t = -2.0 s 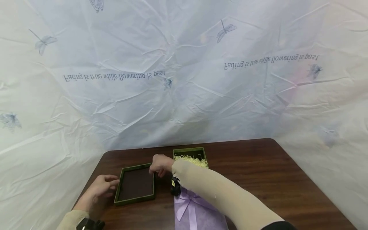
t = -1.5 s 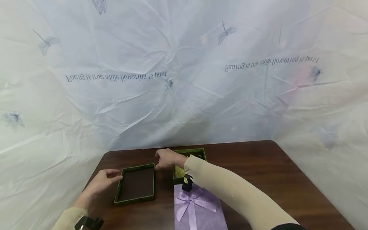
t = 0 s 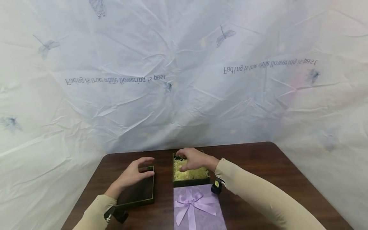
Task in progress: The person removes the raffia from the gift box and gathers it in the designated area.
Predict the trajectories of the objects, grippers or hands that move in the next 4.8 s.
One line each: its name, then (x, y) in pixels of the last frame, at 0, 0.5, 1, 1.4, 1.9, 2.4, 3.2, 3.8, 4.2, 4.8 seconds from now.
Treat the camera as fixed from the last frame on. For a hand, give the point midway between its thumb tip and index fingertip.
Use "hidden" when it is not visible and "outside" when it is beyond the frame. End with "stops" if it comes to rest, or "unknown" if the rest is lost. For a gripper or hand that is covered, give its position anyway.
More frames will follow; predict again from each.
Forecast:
bunch of yellow raffia: (190, 171) (190, 171) (190, 171) (186, 167) (184, 163) (186, 167) stops
left hand: (154, 168) (165, 168) (171, 168) (174, 170) stops
right hand: (178, 164) (179, 168) (181, 171) (183, 173) (183, 176) (187, 176) (188, 176) (189, 178) (189, 178) (189, 175)

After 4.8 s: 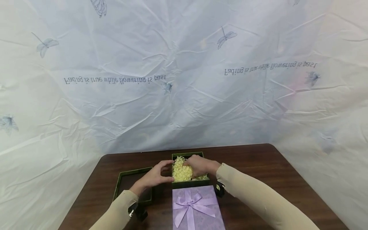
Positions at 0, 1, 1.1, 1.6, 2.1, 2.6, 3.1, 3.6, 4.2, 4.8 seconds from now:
bunch of yellow raffia: (186, 171) (186, 168) (186, 168) (186, 166) (187, 163) (187, 161) (189, 157) (195, 153) (206, 149) (216, 151)
right hand: (188, 176) (189, 170) (189, 169) (191, 167) (191, 163) (192, 159) (194, 155) (200, 149) (212, 146) (223, 148)

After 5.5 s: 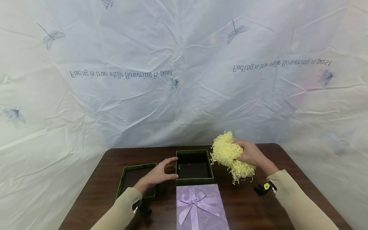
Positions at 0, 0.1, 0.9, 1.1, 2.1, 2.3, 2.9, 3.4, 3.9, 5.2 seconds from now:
bunch of yellow raffia: (231, 156) (233, 156) (238, 160) (239, 161) (243, 164) (244, 165) (244, 168) (244, 169) (245, 171) (246, 175)
right hand: (239, 152) (241, 153) (247, 155) (247, 156) (248, 160) (249, 161) (248, 163) (248, 163) (249, 166) (248, 170)

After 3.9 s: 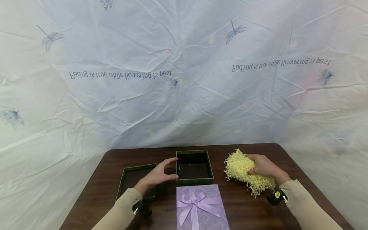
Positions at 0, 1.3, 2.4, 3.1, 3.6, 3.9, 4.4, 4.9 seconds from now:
left hand: (178, 169) (178, 169) (177, 172) (172, 175) (170, 182) (171, 189) (174, 195) (177, 200)
right hand: (250, 167) (249, 171) (247, 167) (247, 166) (241, 169) (238, 171) (230, 179) (227, 185)

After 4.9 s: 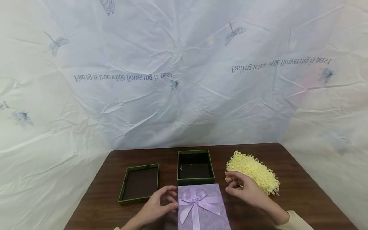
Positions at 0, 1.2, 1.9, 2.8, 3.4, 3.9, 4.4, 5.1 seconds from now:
right hand: (227, 184) (224, 194) (221, 199) stops

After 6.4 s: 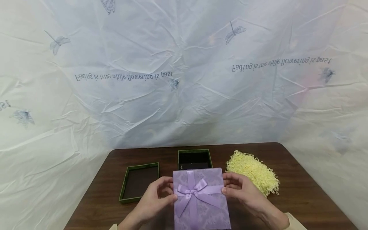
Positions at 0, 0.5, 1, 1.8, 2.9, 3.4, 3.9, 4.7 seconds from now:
purple gift box lid with bow: (201, 199) (198, 194) (197, 189) (197, 180) (198, 178) (197, 178) stops
left hand: (177, 191) (176, 186) (174, 181) (174, 178) (172, 183) (171, 185) stops
right hand: (223, 186) (221, 182) (222, 178) (224, 176) (226, 182) (226, 185) (227, 184) (229, 165)

